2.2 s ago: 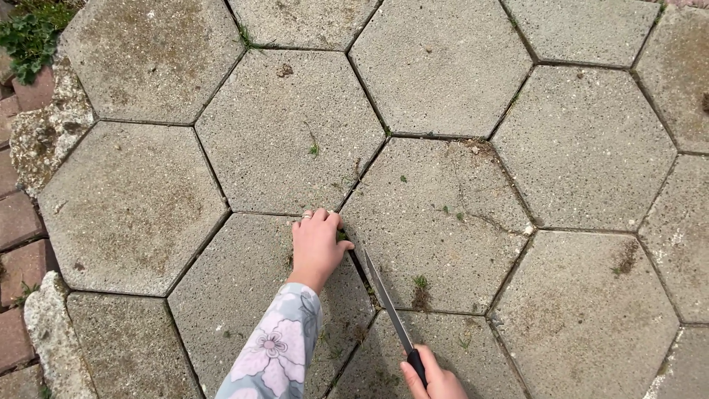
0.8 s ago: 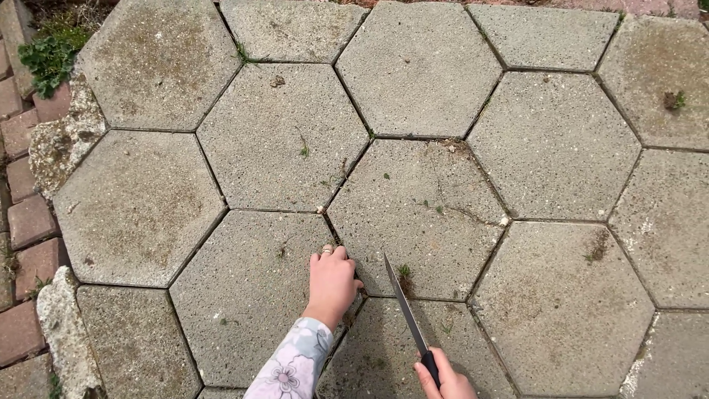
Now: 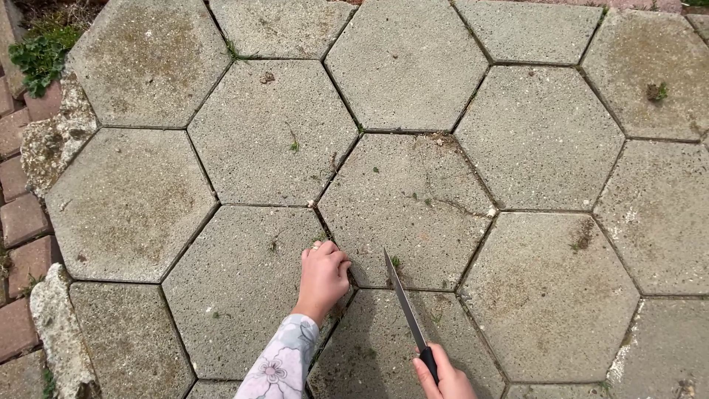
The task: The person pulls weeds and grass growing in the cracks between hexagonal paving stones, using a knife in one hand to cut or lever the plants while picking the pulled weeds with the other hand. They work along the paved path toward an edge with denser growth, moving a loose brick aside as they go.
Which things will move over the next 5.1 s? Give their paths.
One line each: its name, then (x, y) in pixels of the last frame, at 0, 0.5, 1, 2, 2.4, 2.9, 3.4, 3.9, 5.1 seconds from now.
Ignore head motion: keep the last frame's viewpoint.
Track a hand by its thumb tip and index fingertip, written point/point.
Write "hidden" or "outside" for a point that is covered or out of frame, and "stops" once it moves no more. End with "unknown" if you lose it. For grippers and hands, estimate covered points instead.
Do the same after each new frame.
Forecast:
black-handled knife: (413, 323) (416, 324) (422, 326) outside outside outside outside outside outside
left hand: (346, 263)/(346, 264) (345, 270)/(345, 265) (347, 267)/(345, 270) (545, 354)/(541, 353) outside/(603, 398) outside/(602, 398) outside outside (655, 393)/(652, 392)
right hand: (416, 362)/(417, 352) (419, 365)/(421, 354) (426, 370)/(426, 359) outside outside outside outside outside outside

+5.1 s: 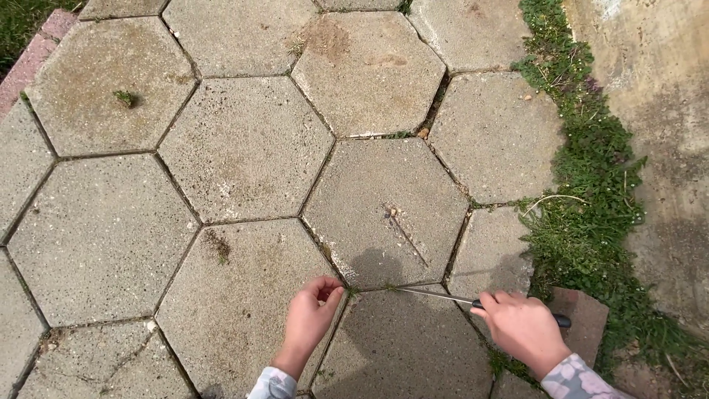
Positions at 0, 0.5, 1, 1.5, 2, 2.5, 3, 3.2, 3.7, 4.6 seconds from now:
black-handled knife: (471, 301) (482, 291) (498, 350) (501, 386) outside (496, 398) (420, 319) (424, 299) (418, 285) (375, 273)
small leafy weed sprig: (389, 287) (389, 287) hidden hidden hidden (390, 223) (344, 160) stops
left hand: (341, 292)/(343, 290) (351, 283)/(354, 282) (377, 300)/(408, 287) (382, 293)/(386, 294) (377, 284)/(394, 287) (395, 234)/(397, 233) (309, 263)/(317, 259) (291, 281)/(301, 274) (284, 284)/(292, 275) (271, 298)/(275, 287)
right hand: (474, 310)/(492, 309) (495, 310)/(501, 294) (516, 375)/(514, 353) outside outside outside (437, 333)/(444, 329) (438, 307)/(448, 302) (428, 286)/(445, 288) (388, 268)/(403, 270)

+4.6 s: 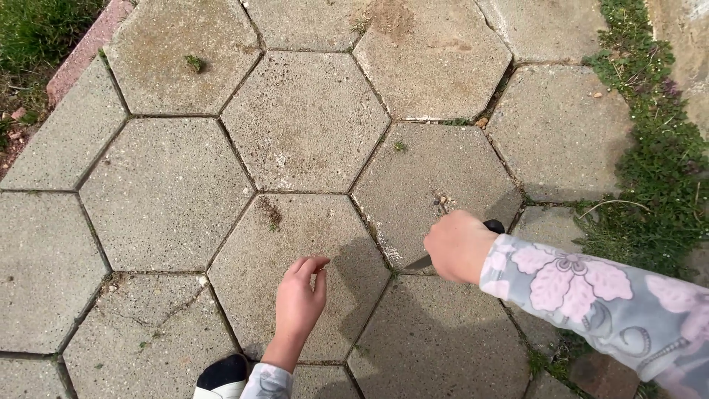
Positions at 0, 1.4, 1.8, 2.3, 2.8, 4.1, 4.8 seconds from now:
black-handled knife: (430, 258) (451, 265) (453, 287) (442, 297) (449, 322) (455, 321) (444, 328)
left hand: (323, 271)/(327, 261) (325, 275)/(330, 263) (345, 272)/(349, 262) (347, 272)/(351, 259) (358, 274)/(363, 262) (386, 278)/(394, 275) (378, 230)/(382, 224)
right hand: (445, 255)/(459, 258) (463, 272)/(472, 267) (466, 301)/(473, 293) (455, 310)/(465, 307) (454, 325)/(458, 345) (465, 349)/(470, 364) (453, 352)/(460, 362)

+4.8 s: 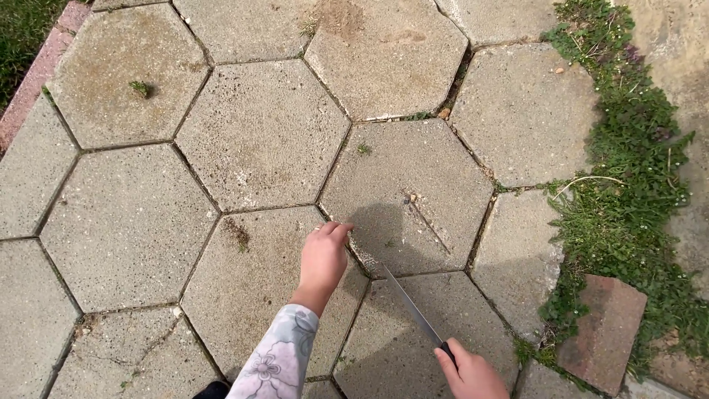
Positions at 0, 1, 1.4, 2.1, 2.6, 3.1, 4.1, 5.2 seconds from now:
black-handled knife: (427, 327) (425, 321) (389, 296) (372, 276) (371, 266) (397, 240) (395, 245) (549, 384)
thin weed sprig: hidden (343, 233) (288, 224) (288, 224) (288, 224) (288, 224) hidden hidden
dark clump of moss and soil: hidden hidden (336, 232) (332, 231) (330, 229) (327, 198) (286, 140) (286, 140)
left hand: (346, 238)/(350, 231) (354, 244)/(351, 247) (290, 241)/(286, 233) (285, 251)/(282, 242) (260, 274)/(258, 265) (243, 291)/(240, 284) (261, 291)/(260, 285) (456, 312)/(465, 306)
right hand: (437, 351)/(445, 359) (434, 346)/(444, 357) (397, 314)/(408, 325) (378, 291)/(389, 297) (375, 281)/(388, 296) (395, 262)/(397, 275) (387, 272)/(398, 273) outside

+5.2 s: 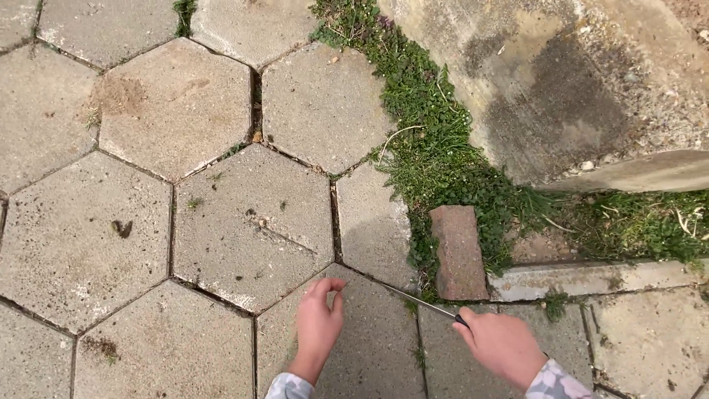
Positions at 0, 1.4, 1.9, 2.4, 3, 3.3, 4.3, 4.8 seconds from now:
black-handled knife: (441, 310) (418, 291) (415, 284) (418, 300) (400, 340) (378, 347) hidden hidden
left hand: (337, 296)/(343, 287) (331, 295)/(332, 280) (339, 289)/(338, 276) (343, 297)/(343, 283) (335, 285)/(335, 274) (314, 274)/(314, 265) (374, 283)/(364, 269) (352, 264)/(354, 264)
right hand: (455, 325)/(466, 324) (429, 308)/(440, 314) (421, 295)/(438, 300) (426, 310)/(443, 323) (414, 353)/(428, 362) (390, 361)/(404, 376) unknown

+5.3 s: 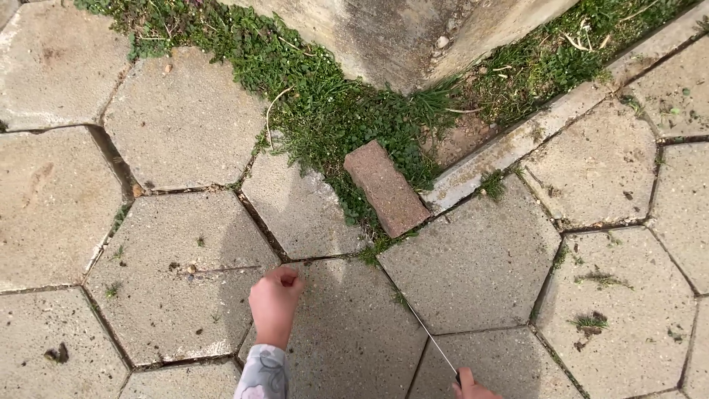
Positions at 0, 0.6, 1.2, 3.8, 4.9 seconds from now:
black-handled knife: (441, 352) (441, 347) (444, 343) (443, 359) (417, 252)
green grass tuft: (399, 298) (399, 298) (399, 298) (272, 288) (249, 271)
left hand: (298, 280)/(297, 275) (350, 339)/(356, 325) (345, 328)/(350, 312) (278, 300)/(272, 294) (305, 313)/(307, 299)
right hand: (451, 387)/(461, 377) (444, 375)/(458, 381) (451, 373)/(455, 379) (459, 393)/(464, 380) (426, 256)/(433, 255)

